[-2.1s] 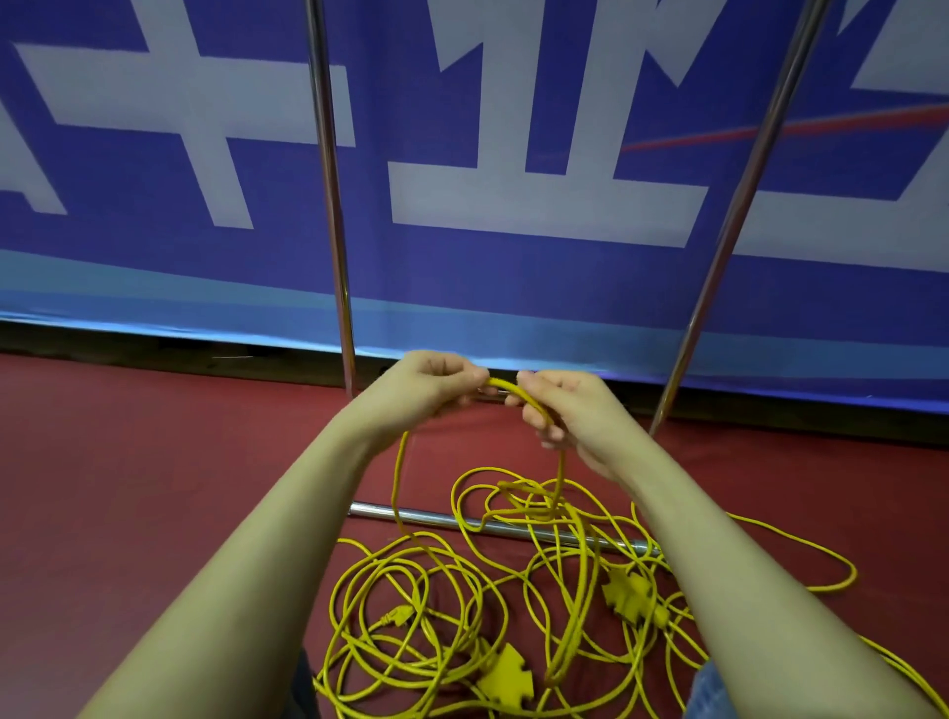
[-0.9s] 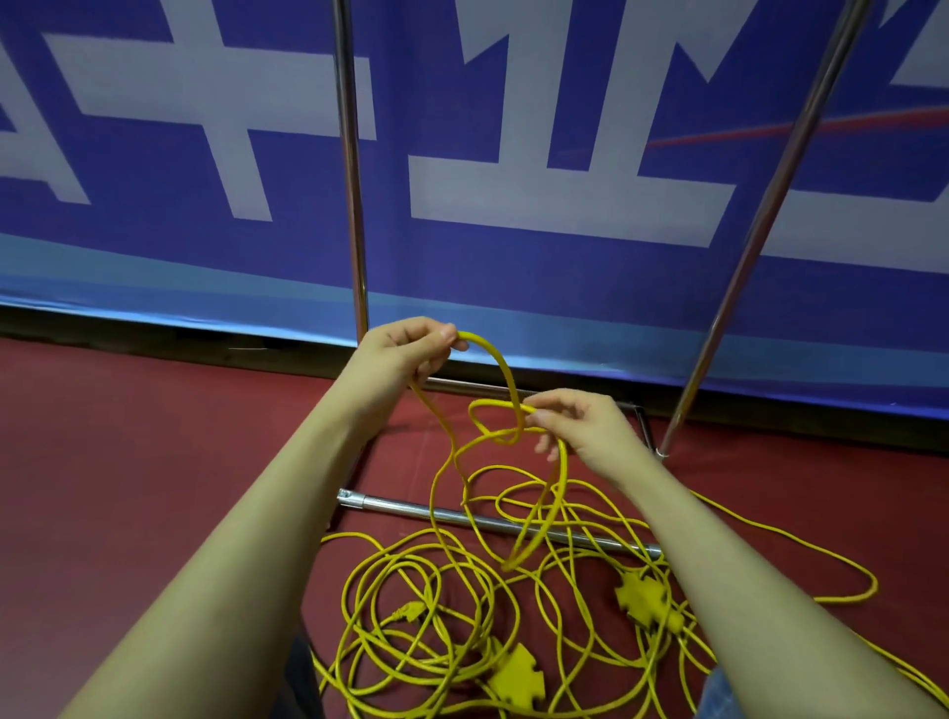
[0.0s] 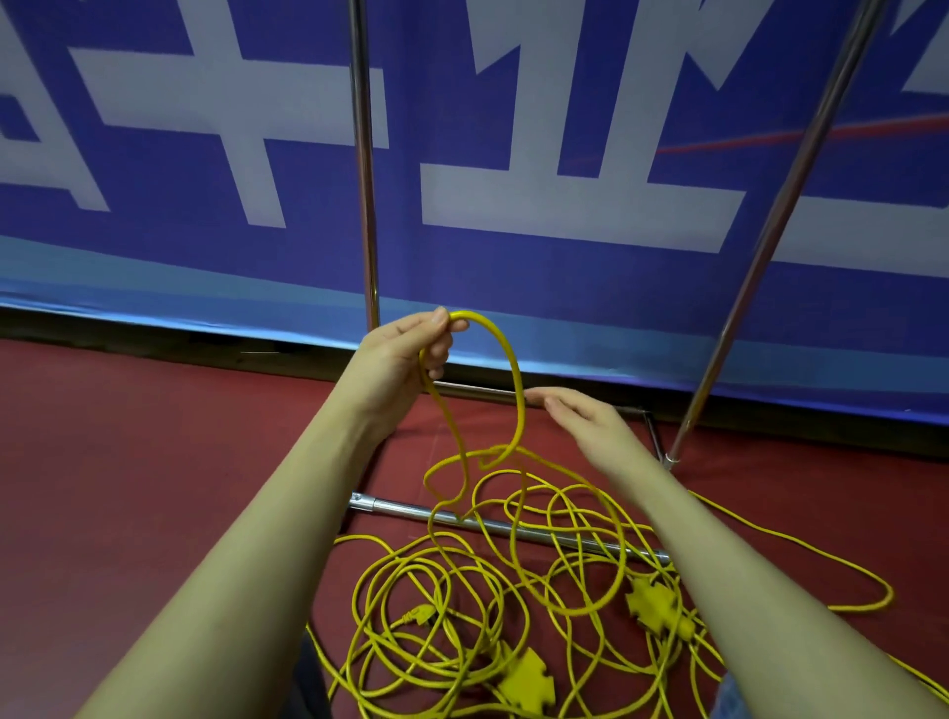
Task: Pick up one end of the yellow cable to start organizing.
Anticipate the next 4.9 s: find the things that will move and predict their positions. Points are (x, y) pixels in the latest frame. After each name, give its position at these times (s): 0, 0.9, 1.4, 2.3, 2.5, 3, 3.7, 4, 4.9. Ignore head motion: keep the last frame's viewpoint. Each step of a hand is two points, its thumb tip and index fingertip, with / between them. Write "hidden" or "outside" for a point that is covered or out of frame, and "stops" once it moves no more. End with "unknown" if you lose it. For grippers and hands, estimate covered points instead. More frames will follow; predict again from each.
yellow extension cable with multi-outlet head: (510, 356) (481, 395) (472, 360) (467, 381) (464, 401) (478, 372) (473, 409) (476, 418) (465, 398)
left hand: (442, 312)/(467, 328) (468, 400)/(462, 420) (399, 355)/(408, 372) (395, 353)/(399, 364) (393, 388)/(393, 406) (419, 352)/(422, 372) (461, 396)/(458, 415) (433, 391)/(419, 411) (428, 370)/(427, 388)
right hand: (543, 403)/(524, 397) (499, 389)/(497, 392) (531, 406)/(524, 413) (534, 414)/(534, 438) (529, 421)/(535, 455) (505, 412)/(508, 445) (479, 415)/(486, 426) (522, 436)/(524, 447) (488, 435)/(492, 450)

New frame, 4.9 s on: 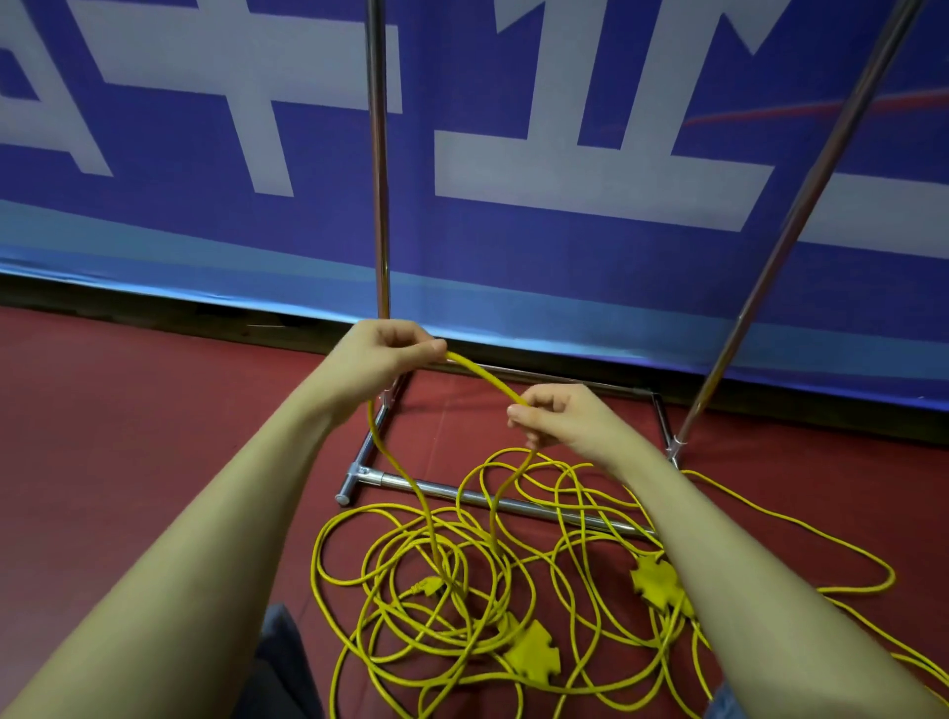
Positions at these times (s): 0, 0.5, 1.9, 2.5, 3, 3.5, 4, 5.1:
yellow extension cable with multi-outlet head: (483, 374) (482, 366) (570, 346) (571, 364) (583, 342) (554, 343) (566, 372) (589, 383)
left hand: (447, 344)/(446, 362) (428, 358)/(434, 383) (538, 337)/(543, 352) (520, 354)/(529, 371) (527, 303)/(541, 323) (467, 330)/(476, 347) (536, 352)/(542, 368) (578, 363)/(573, 394)
right hand: (506, 412)/(510, 426) (539, 387)/(530, 406) (596, 357)/(587, 384) (614, 369)/(619, 377) (586, 419)/(583, 440) (624, 388)/(628, 395) (571, 400)/(574, 418) (594, 390)/(580, 417)

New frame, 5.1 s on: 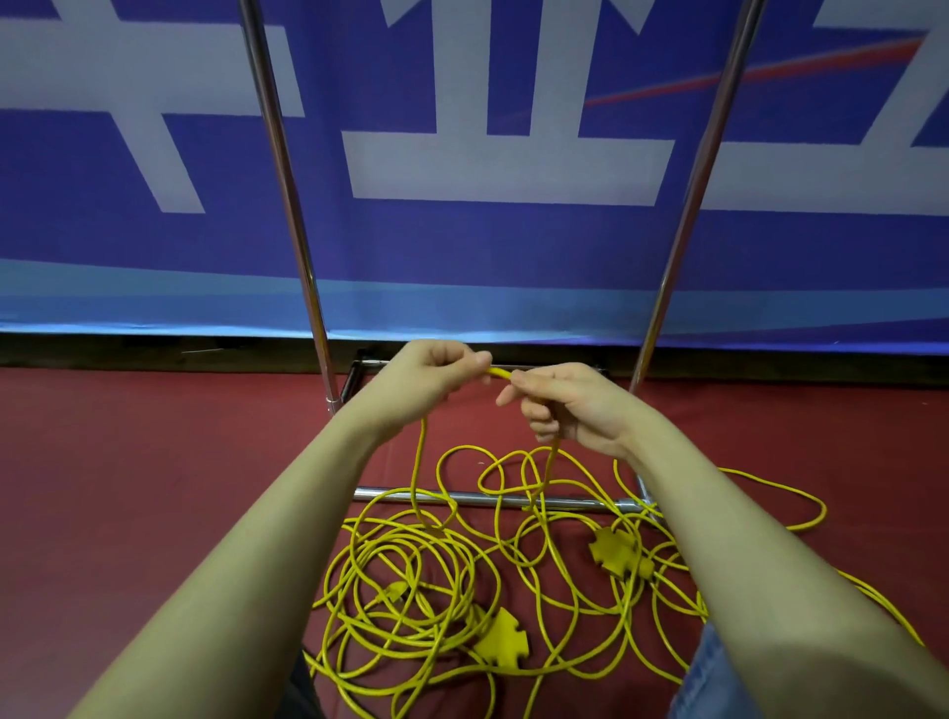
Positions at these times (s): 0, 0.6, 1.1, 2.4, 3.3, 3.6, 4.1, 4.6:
yellow extension cable with multi-outlet head: (501, 372) (486, 296) (491, 387) (486, 374) (477, 379) (485, 368) (464, 294) (479, 366)
left hand: (489, 353)/(485, 384) (397, 311)/(418, 314) (474, 360)/(470, 396) (455, 336)/(470, 371) (413, 350)/(436, 362) (477, 374)/(479, 397) (386, 310)/(410, 328) (464, 366)/(463, 388)
right hand: (507, 378)/(498, 406) (533, 394)/(524, 416) (505, 388)/(506, 407) (529, 388)/(531, 404) (535, 383)/(536, 411) (498, 366)/(501, 397) (534, 368)/(518, 399) (492, 364)/(489, 396)

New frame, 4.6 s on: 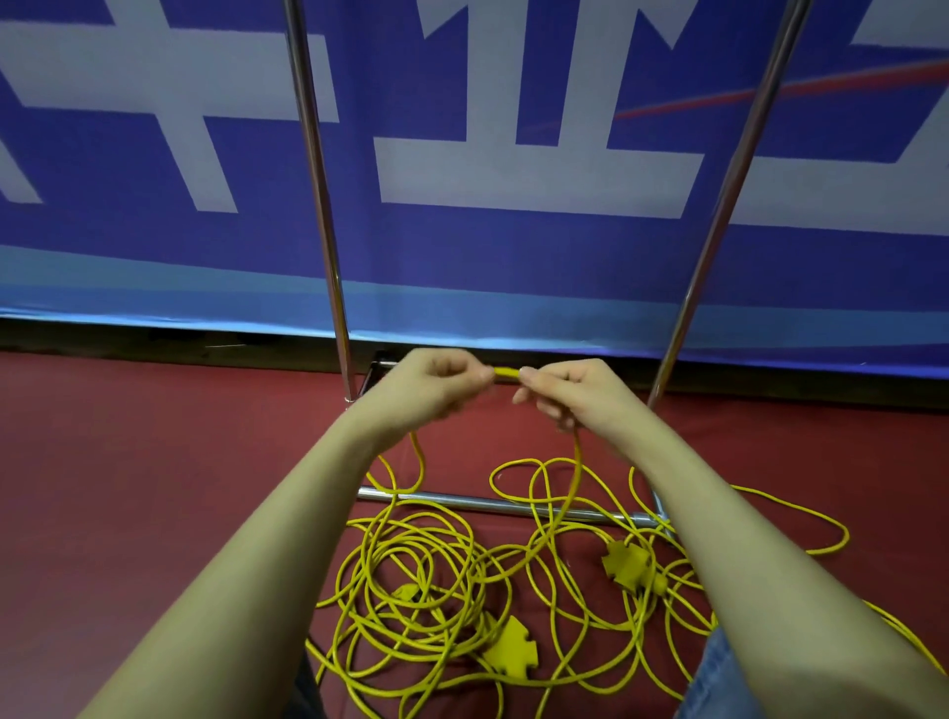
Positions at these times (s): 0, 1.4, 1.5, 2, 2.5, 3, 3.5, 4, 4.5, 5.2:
yellow extension cable with multi-outlet head: (506, 372) (487, 354) (490, 379) (490, 335) (513, 350) (501, 313) (502, 340) (492, 310) (475, 375) (474, 380)
left hand: (490, 371)/(489, 394) (421, 350)/(436, 370) (448, 357)/(453, 383) (422, 302)/(425, 331) (494, 341)/(492, 375) (413, 267)/(426, 303) (446, 338)/(458, 366) (433, 283)/(446, 302) (439, 322)/(438, 329) (450, 349)/(429, 377)
right hand: (518, 370)/(514, 402) (546, 390)/(544, 421) (531, 391)/(532, 424) (538, 393)/(531, 419) (528, 343)/(530, 368) (550, 374)/(538, 418) (545, 337)/(564, 380) (515, 380)/(521, 405) (525, 388)/(527, 409) (490, 403)/(491, 424)

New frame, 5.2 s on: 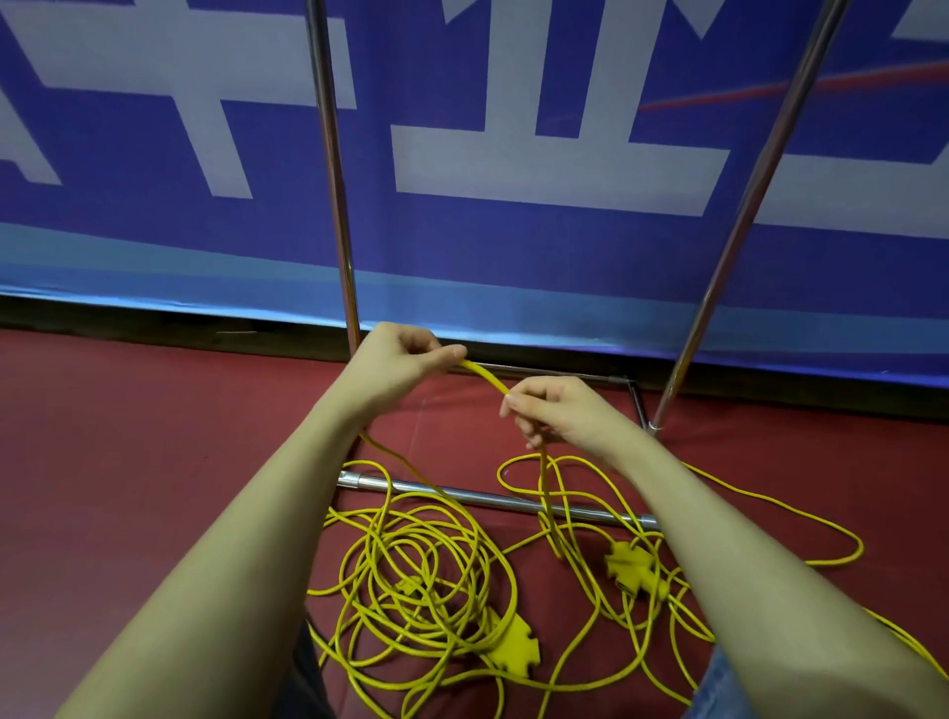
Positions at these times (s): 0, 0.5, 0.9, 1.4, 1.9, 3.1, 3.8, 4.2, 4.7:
yellow extension cable with multi-outlet head: (486, 375) (480, 355) (488, 357) (487, 330) (509, 329) (514, 323) (509, 325) stops
left hand: (463, 342)/(441, 371) (425, 342)/(430, 366) (467, 338)/(464, 371) (414, 300)/(424, 331) (475, 314)/(483, 348) (461, 291)/(473, 325) (493, 329)/(502, 345) (472, 315)/(481, 340) (474, 312)/(475, 323)
right hand: (502, 399)/(503, 421) (535, 380)/(527, 402) (507, 370)/(498, 391) (538, 388)/(531, 417) (533, 343)/(523, 373) (541, 383)/(528, 391) (526, 364)/(520, 358) (537, 362)/(528, 364) (529, 376)/(540, 336)

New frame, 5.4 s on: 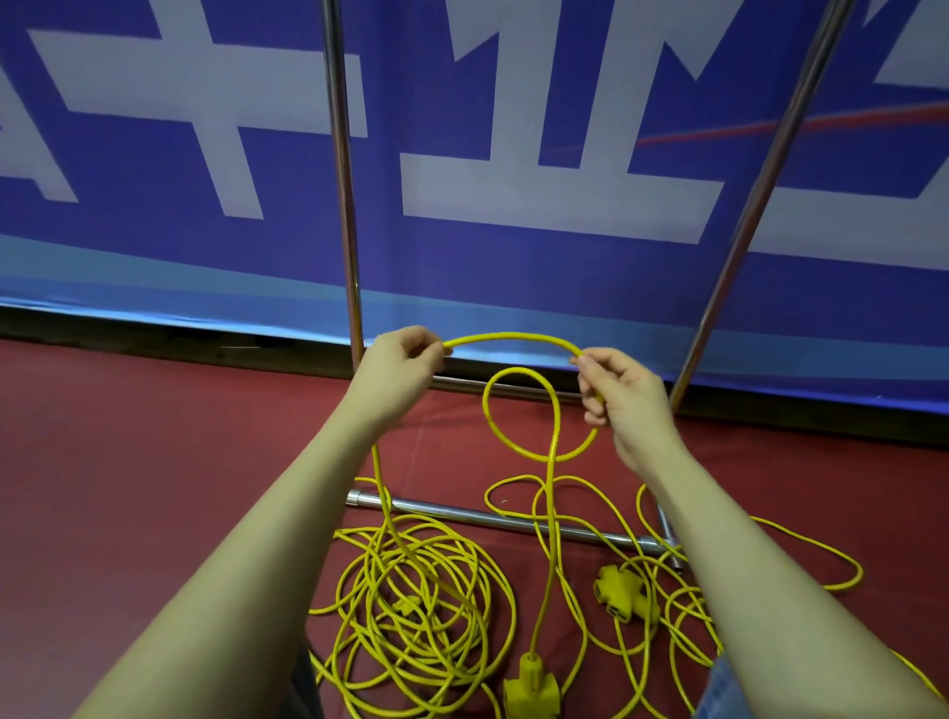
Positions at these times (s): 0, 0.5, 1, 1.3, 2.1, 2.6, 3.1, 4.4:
yellow extension cable with multi-outlet head: (513, 335) (536, 315) (515, 303) (509, 327) (498, 382) (494, 397) (506, 346) (522, 363)
left hand: (442, 341)/(452, 357) (478, 315)/(487, 337) (456, 313)/(474, 322) (467, 343)/(481, 324) (463, 365)/(453, 398) (446, 333)/(445, 357) (474, 332)/(474, 365) (494, 351)/(505, 375)
right hand: (578, 362)/(571, 364) (556, 384)/(555, 387) (547, 357)/(532, 394) (535, 382)/(520, 420) (524, 399)/(510, 413) (521, 447)/(525, 457) (516, 387)/(502, 380) (540, 379)/(537, 390)

